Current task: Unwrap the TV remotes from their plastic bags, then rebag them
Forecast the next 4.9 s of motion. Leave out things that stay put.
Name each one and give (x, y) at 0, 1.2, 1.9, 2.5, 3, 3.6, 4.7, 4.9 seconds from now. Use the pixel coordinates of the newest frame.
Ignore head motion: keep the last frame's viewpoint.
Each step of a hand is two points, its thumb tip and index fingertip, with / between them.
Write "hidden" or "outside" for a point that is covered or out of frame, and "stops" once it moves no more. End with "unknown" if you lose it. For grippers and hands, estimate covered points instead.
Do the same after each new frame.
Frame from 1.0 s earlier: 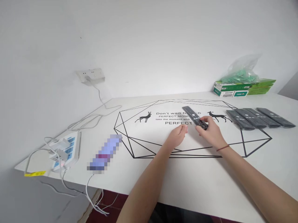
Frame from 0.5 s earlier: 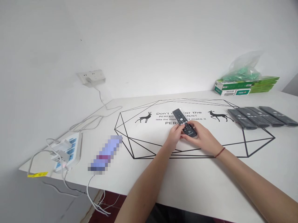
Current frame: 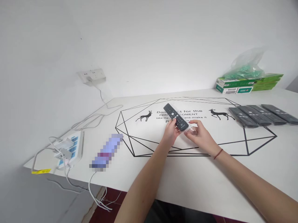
black TV remote: (176, 117) (184, 123) (182, 128) (181, 128) (181, 129) (181, 129) (181, 129) (184, 126)
clear plastic sleeve: (177, 118) (179, 112) (164, 106) (147, 112) (148, 117) (147, 120) stops
left hand: (176, 118)/(178, 119) (186, 120)/(186, 122) (174, 115)/(171, 109) (150, 113)/(146, 110) (158, 122)/(153, 115) (160, 125)/(159, 121) (159, 124)/(153, 121) (169, 118)/(171, 120)
right hand: (184, 133)/(188, 127) (182, 132)/(181, 131) (180, 134)/(181, 138) (179, 137)/(183, 140) (180, 136)/(183, 139) (180, 136)/(183, 139) (183, 129)/(181, 137) (188, 125)/(183, 134)

